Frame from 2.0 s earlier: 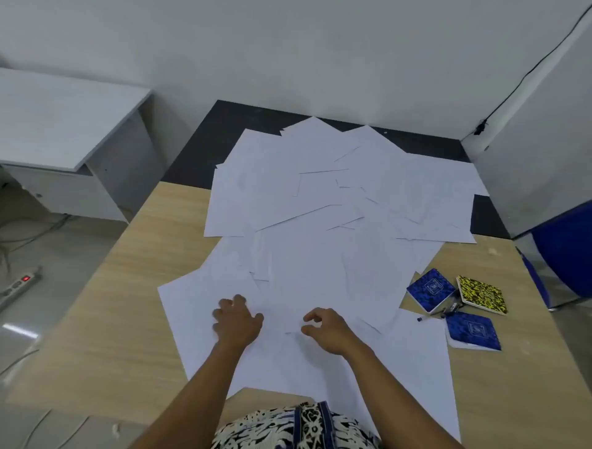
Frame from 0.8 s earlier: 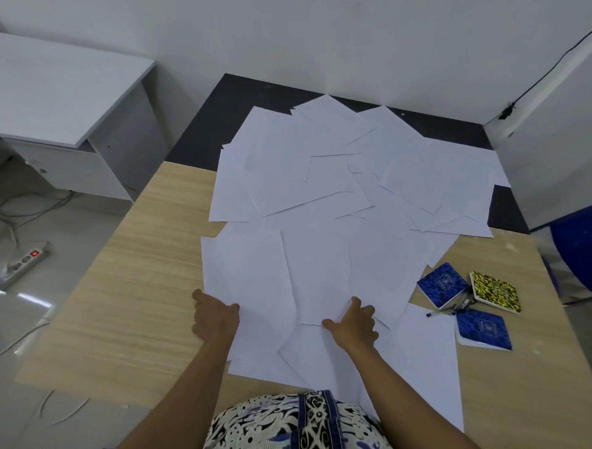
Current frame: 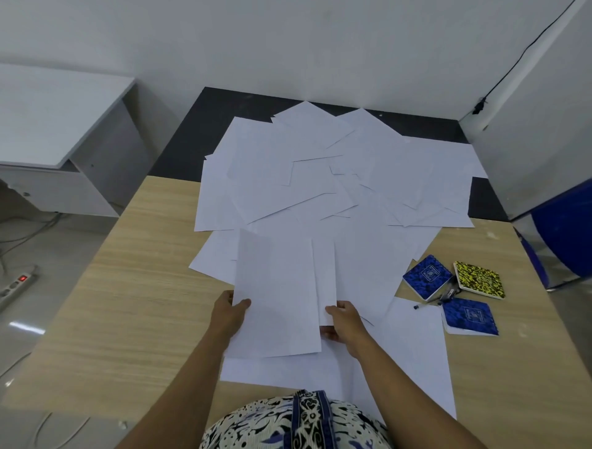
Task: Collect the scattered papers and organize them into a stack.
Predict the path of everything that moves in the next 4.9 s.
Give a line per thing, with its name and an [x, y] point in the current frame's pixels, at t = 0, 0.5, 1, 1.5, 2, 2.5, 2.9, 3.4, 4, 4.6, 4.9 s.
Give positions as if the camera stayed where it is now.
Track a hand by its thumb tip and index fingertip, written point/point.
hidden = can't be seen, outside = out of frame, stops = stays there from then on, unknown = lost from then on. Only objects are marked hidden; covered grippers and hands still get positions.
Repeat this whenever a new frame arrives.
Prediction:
stack of white paper sheets: [276, 296] [275, 271] [286, 298] [304, 303] [297, 306] [296, 305] [297, 306] [297, 317] [305, 305] [306, 310] [317, 308]
white paper sheet: [372, 267] [372, 267] [372, 267] [372, 267] [372, 267] [373, 263] [377, 251] [348, 246] hidden hidden hidden
white paper sheet: [410, 352] [410, 352] [410, 352] [405, 367] [391, 364] [387, 362] [387, 362] [387, 362] [389, 352] [373, 340] [368, 324]
left hand: [248, 300]/[241, 297] [257, 286]/[244, 285] [254, 315]/[248, 300] [281, 324]/[267, 308] [264, 326]/[259, 309] [273, 329]/[259, 315] [274, 330]/[260, 315] [272, 317]/[260, 311] [277, 334]/[263, 314] [276, 334]/[261, 315] [278, 330]/[275, 305]
right hand: [326, 309]/[329, 306] [317, 290]/[314, 285] [356, 325]/[368, 322] [365, 340]/[381, 323] [374, 330]/[391, 321] [368, 300]/[381, 300] [379, 269]/[379, 269] [374, 275]/[377, 273] [375, 345]/[394, 343] [364, 338]/[386, 328] [359, 339]/[378, 320]

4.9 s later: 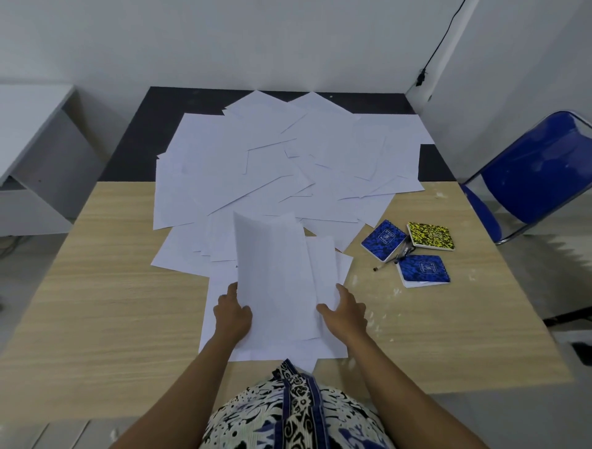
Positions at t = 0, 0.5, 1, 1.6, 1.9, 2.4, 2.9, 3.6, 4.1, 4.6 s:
stack of white paper sheets: [279, 282] [285, 291] [292, 277] [286, 278] [278, 285] [266, 279] [268, 293] [253, 295] [255, 298] [259, 263]
left hand: [243, 308]/[238, 286] [251, 312]/[249, 289] [269, 302]/[262, 288] [256, 295]/[249, 280] [244, 298]/[230, 280] [208, 291]/[212, 277] [201, 299]/[200, 282] [206, 333]/[172, 312] [192, 318]/[187, 301] [214, 292]/[184, 282]
right hand: [320, 304]/[339, 285] [328, 295]/[331, 291] [337, 289]/[338, 281] [320, 289]/[326, 274] [316, 298]/[321, 285] [309, 290]/[309, 274] [321, 288]/[308, 278] [308, 280]/[299, 267] [290, 287]/[300, 262] [292, 268]/[299, 257]

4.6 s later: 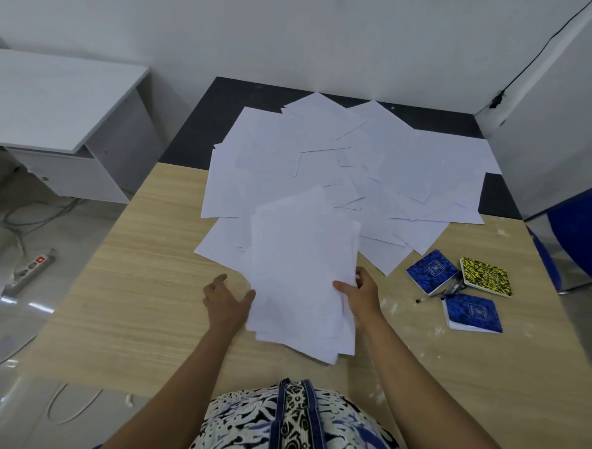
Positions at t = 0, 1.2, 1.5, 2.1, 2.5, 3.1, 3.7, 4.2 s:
stack of white paper sheets: [301, 273] [289, 287] [291, 283] [295, 260] [311, 221] [309, 246] [307, 246] [305, 242]
left hand: [252, 293]/[224, 277] [257, 307]/[242, 301] [255, 303]/[245, 302] [261, 278]/[256, 277] [262, 253]/[265, 233] [272, 245]/[275, 228] [273, 236]/[272, 218] [268, 230]/[266, 217]
right hand: [334, 285]/[343, 274] [341, 314]/[347, 317] [334, 298]/[342, 299] [335, 293]/[337, 279] [343, 275]/[347, 261] [341, 256]/[343, 244] [345, 248]/[353, 237] [342, 248]/[343, 240]

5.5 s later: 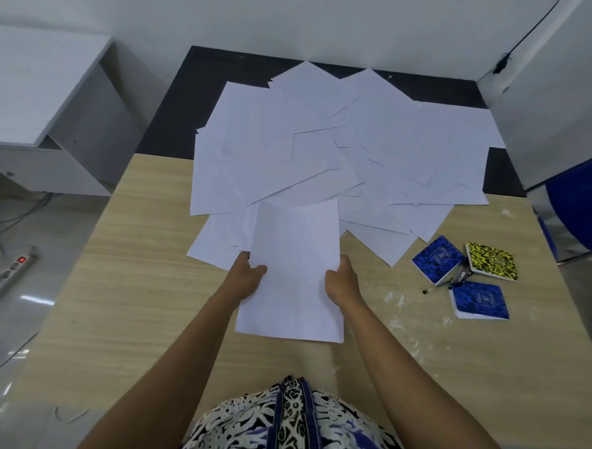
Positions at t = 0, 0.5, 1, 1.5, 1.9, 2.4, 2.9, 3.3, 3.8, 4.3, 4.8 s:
stack of white paper sheets: [293, 270] [304, 263] [323, 254] [320, 254] [322, 247] [325, 221] [314, 233] [305, 235] [309, 246] [320, 252] [315, 252]
left hand: [264, 265]/[257, 256] [269, 259]/[269, 253] [275, 250]/[263, 228] [273, 259]/[249, 243] [279, 243]/[253, 235] [273, 233]/[250, 227] [278, 235]/[254, 233] [271, 245]/[270, 246] [278, 258]/[261, 242] [275, 268]/[260, 252] [262, 275]/[247, 253]
right hand: [336, 274]/[330, 259] [335, 261]/[337, 254] [344, 260]/[349, 254] [339, 259]/[349, 257] [345, 263]/[346, 258] [344, 235]/[344, 228] [338, 246]/[343, 238] [333, 247]/[336, 236] [334, 256]/[332, 259] [348, 271]/[347, 265] [349, 268]/[345, 261]

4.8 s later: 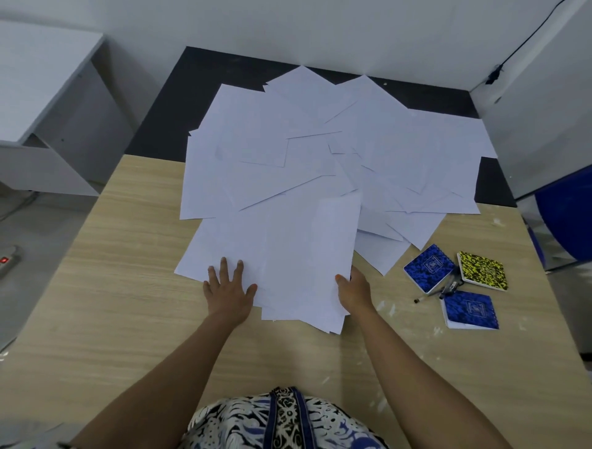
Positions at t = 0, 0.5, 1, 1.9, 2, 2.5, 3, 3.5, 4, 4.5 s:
stack of white paper sheets: [307, 259] [309, 264] [311, 270] [314, 276] [311, 275] [303, 273] [279, 246] [267, 260] [270, 257] [274, 228]
white paper sheet: [217, 248] [216, 250] [219, 252] [220, 257] [220, 257] [220, 257] [220, 257] [195, 249] [203, 246] [216, 247]
left hand: [252, 282]/[237, 259] [254, 294]/[227, 260] [269, 277]/[251, 265] [284, 280]/[273, 262] [281, 280]/[268, 261] [278, 277]/[259, 265] [254, 255]/[246, 246] [249, 270]/[226, 259] [250, 264]/[231, 258] [245, 241]/[228, 228]
right hand: [340, 276]/[337, 268] [348, 282]/[347, 275] [359, 285]/[355, 273] [347, 297]/[346, 285] [345, 297]/[342, 284] [335, 286]/[336, 269] [313, 260]/[310, 244] [299, 265]/[306, 248] [298, 261]/[302, 253] [310, 243]/[315, 226]

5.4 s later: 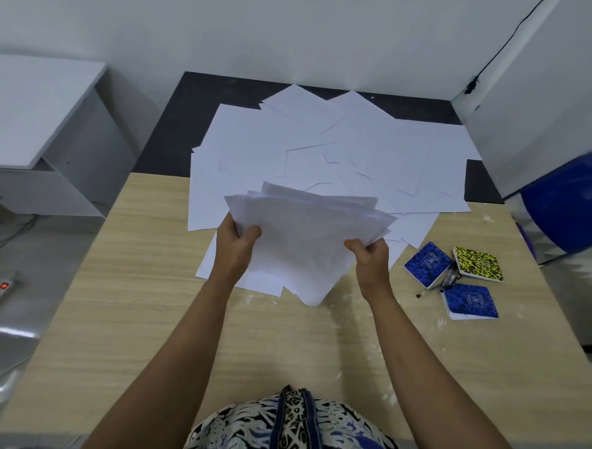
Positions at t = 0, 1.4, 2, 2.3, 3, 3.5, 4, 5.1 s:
stack of white paper sheets: [305, 239] [294, 233] [279, 249] [305, 239] [322, 248] [317, 244] [294, 236] [289, 248]
white paper sheet: [240, 268] [240, 268] [240, 268] [240, 268] [240, 268] [240, 268] [265, 281] [270, 302]
white paper sheet: [213, 190] [213, 190] [213, 190] [213, 190] [225, 197] [236, 219] [231, 230] [229, 244]
left hand: [258, 231]/[260, 217] [258, 226]/[260, 214] [250, 237]/[246, 231] [252, 236]/[241, 227] [274, 251]/[261, 226] [267, 258]/[263, 253] [257, 247]/[249, 240] [243, 261]/[224, 239]
right hand: [345, 243]/[344, 238] [331, 245]/[330, 240] [317, 258]/[311, 248] [337, 256]/[335, 243] [350, 263]/[348, 254] [347, 260]/[343, 253] [327, 244]/[323, 242] [311, 257]/[326, 239]

